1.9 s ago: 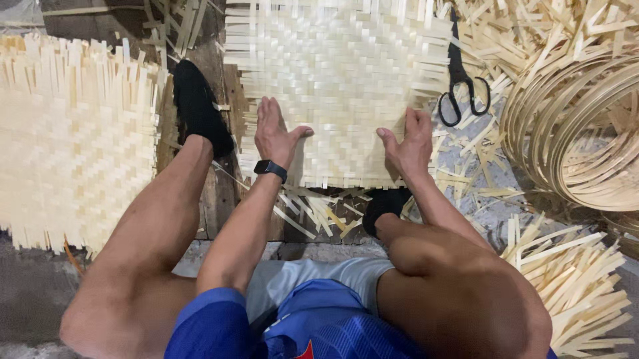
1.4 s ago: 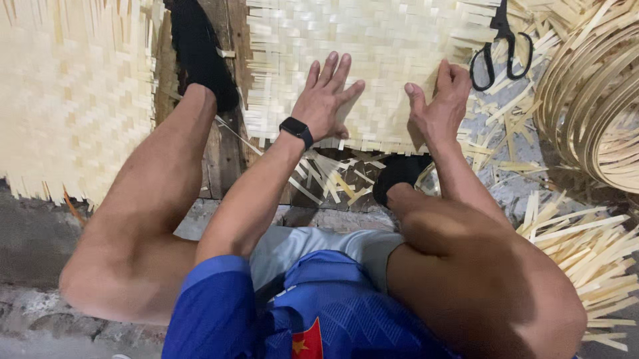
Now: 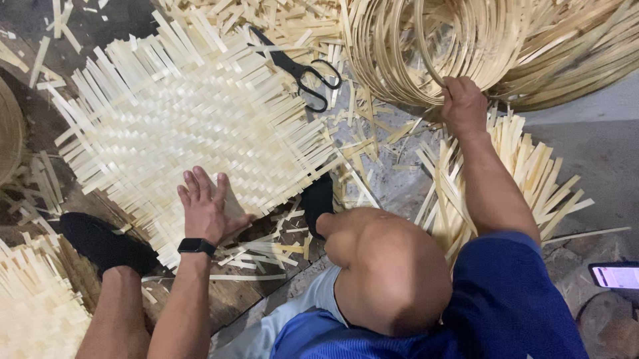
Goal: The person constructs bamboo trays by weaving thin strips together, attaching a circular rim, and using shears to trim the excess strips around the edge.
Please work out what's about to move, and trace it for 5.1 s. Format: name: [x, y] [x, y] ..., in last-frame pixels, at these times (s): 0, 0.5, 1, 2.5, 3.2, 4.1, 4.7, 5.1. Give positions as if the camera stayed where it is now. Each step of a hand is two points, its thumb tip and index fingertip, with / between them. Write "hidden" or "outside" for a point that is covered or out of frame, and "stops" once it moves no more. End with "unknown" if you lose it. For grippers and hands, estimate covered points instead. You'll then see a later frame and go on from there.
woven bamboo mat: [200, 135] [205, 150] [205, 150] [205, 150] [205, 150] [205, 150] [205, 150] [216, 149]
bamboo rim hoop: [461, 25] [462, 6] [178, 128] [210, 145] [225, 144] [227, 140] [213, 149] [227, 152]
left hand: [251, 219]/[222, 172] [210, 168]/[173, 142] [28, 188]/[70, 195] [150, 187]/[145, 185] [164, 185]/[158, 183] [160, 138]/[159, 143] [158, 103]/[161, 101] [177, 94]/[179, 110]
right hand: [446, 91]/[445, 81] [485, 31]/[475, 47] outside/[273, 35] [268, 106]/[268, 99] [282, 102]/[282, 99] [237, 212]/[217, 177] [216, 150]/[217, 141] [196, 89]/[214, 95]

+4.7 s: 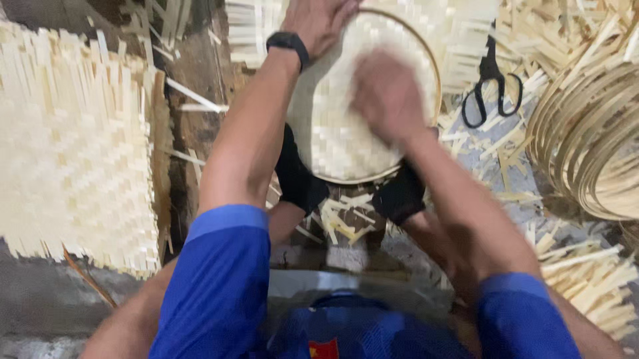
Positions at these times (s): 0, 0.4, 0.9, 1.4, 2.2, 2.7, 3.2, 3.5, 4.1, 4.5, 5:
woven bamboo mat: [354, 100] [371, 103] [367, 103] [363, 112] [366, 97] [372, 95] [357, 97] [359, 105] [358, 92] stops
round wooden mold: hidden hidden hidden hidden hidden [370, 89] [356, 94] [358, 101] [357, 88] stops
long bent bamboo strips: hidden hidden hidden hidden hidden hidden hidden hidden [596, 77] [521, 29] hidden
left hand: [353, 7]/[351, 4] [370, 8]/[353, 24] outside/[326, 6] [283, 28]/[282, 46] [265, 67]/[279, 65] [283, 77]/[298, 82] [275, 75]/[278, 77] [353, 101]/[315, 64] [346, 110]/[300, 79] [386, 119]/[398, 67] [367, 134]/[387, 87]
right hand: [358, 96]/[364, 87] [395, 18]/[403, 37] [435, 33]/[433, 50] [471, 48]/[462, 63] [445, 95]/[446, 107] [483, 93]/[459, 83] [455, 102]/[436, 106] [534, 18]/[545, 2] [577, 90]/[577, 82] [534, 23]/[516, 36] outside

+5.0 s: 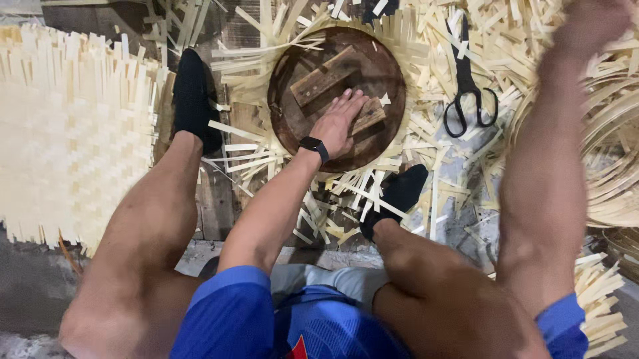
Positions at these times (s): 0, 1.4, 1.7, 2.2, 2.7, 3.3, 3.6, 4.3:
woven bamboo mat: [337, 102] [333, 104] [333, 104] [333, 104] [333, 106] [357, 106] stops
round wooden mold: [337, 100] [333, 103] [333, 103] [333, 103] [333, 103] [357, 104] stops
long bent bamboo strips: hidden [341, 78] [330, 88] [346, 103] [294, 114] [311, 91] [380, 80] [338, 87]
bunch of bamboo offcuts: hidden [226, 96] [231, 96] [207, 104] [266, 143] [207, 103] [258, 97] [199, 84]
left hand: [347, 140]/[363, 97] [242, 114]/[233, 115] [240, 109]/[233, 109] [211, 109]/[209, 107] [307, 174]/[296, 171] [242, 113]/[238, 113] [278, 129]/[269, 128] [236, 97]/[236, 101]
right hand: outside/[573, 0] [361, 111]/[355, 106] [361, 120]/[352, 108] [361, 128]/[353, 126] [342, 142]/[348, 109] [341, 113]/[354, 117] [371, 94]/[348, 112] [331, 119]/[348, 113]

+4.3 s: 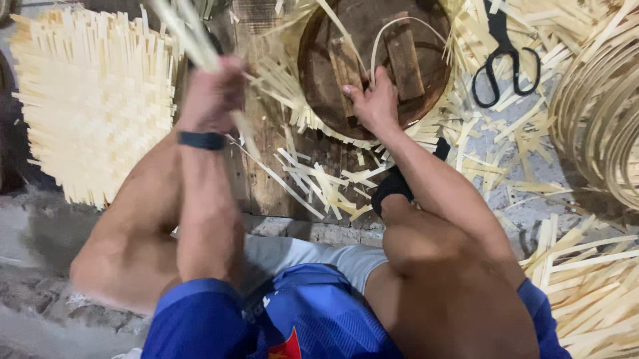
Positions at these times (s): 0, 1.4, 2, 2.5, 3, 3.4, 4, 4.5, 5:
woven bamboo mat: [375, 68] [380, 60] [394, 66] [394, 66] [388, 58] [380, 65] [381, 65] [381, 58] [368, 60]
round wooden mold: [375, 66] [380, 58] [394, 63] [394, 63] [389, 55] [381, 63] [381, 63] [381, 57] [368, 58]
black shears: [501, 44] [501, 44] [501, 44] [501, 44] [501, 44] [501, 44] [501, 44] [506, 63] [470, 85]
long bent bamboo strips: [354, 48] [356, 40] [391, 27] hidden hidden hidden hidden hidden hidden
left hand: [239, 62]/[240, 67] [259, 70]/[254, 68] outside [473, 182]/[481, 137] [370, 67]/[345, 32] outside outside/[333, 2] [428, 66]/[373, 26] [399, 103]/[400, 48]
right hand: [347, 84]/[365, 77] [348, 82]/[365, 73] [383, 75]/[382, 82] [635, 300]/[638, 283] [541, 256]/[556, 246] [462, 76]/[461, 61] [466, 46]/[460, 48] [491, 98]/[509, 91] [473, 115]/[491, 109]

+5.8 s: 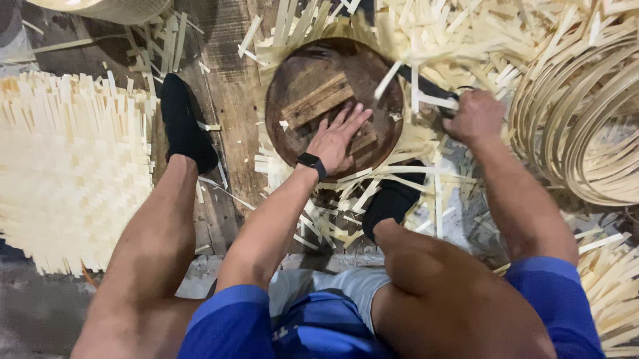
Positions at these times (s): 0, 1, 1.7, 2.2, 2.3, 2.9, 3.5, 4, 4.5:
woven bamboo mat: [334, 110] [333, 116] [337, 118] [340, 122] [340, 125] [337, 120] [331, 118] stops
round wooden mold: [334, 109] [333, 115] [338, 117] [340, 121] [340, 124] [337, 119] [331, 117] stops
black shears: [434, 92] [421, 87] [434, 99] [469, 80] [469, 80] [465, 83] [445, 113] [426, 87] [429, 91]
left hand: [348, 159]/[368, 110] [369, 92]/[299, 99] [382, 132]/[323, 89] [354, 74]/[350, 34] [352, 79]/[350, 49] [371, 109]/[325, 74] [364, 141]/[345, 93] [366, 143]/[344, 94] [354, 163]/[358, 107]
right hand: [437, 115]/[463, 111] [425, 109]/[456, 100] [438, 101]/[452, 97] [422, 124]/[433, 116] [397, 125]/[402, 123] [459, 115]/[496, 96] [438, 129]/[467, 120] [437, 106]/[458, 94] [442, 117]/[469, 107]

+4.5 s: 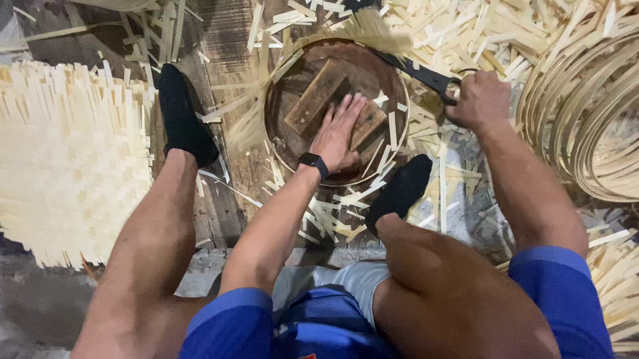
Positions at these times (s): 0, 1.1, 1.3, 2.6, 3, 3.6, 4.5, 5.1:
bamboo rim hoop: [336, 112] [332, 118] [330, 118] [329, 120] [327, 122] [329, 130] [331, 124] [331, 86]
round wooden mold: [336, 112] [332, 118] [330, 118] [329, 120] [327, 122] [329, 130] [331, 124] [331, 86]
black shears: [434, 81] [443, 83] [396, 69] [452, 80] [424, 77] [471, 66] stops
left hand: [356, 154]/[362, 96] [360, 91]/[296, 104] [362, 85]/[293, 106] [367, 158]/[337, 95] [357, 167]/[344, 100] [360, 67]/[353, 64] [272, 98]/[268, 99] [296, 149]/[288, 149]
right hand: [445, 108]/[473, 99] [451, 105]/[483, 94] [411, 99]/[440, 79] [462, 104]/[481, 102] [433, 99]/[455, 96] [393, 123]/[398, 125] [393, 140]/[395, 141] [393, 121]/[398, 118]

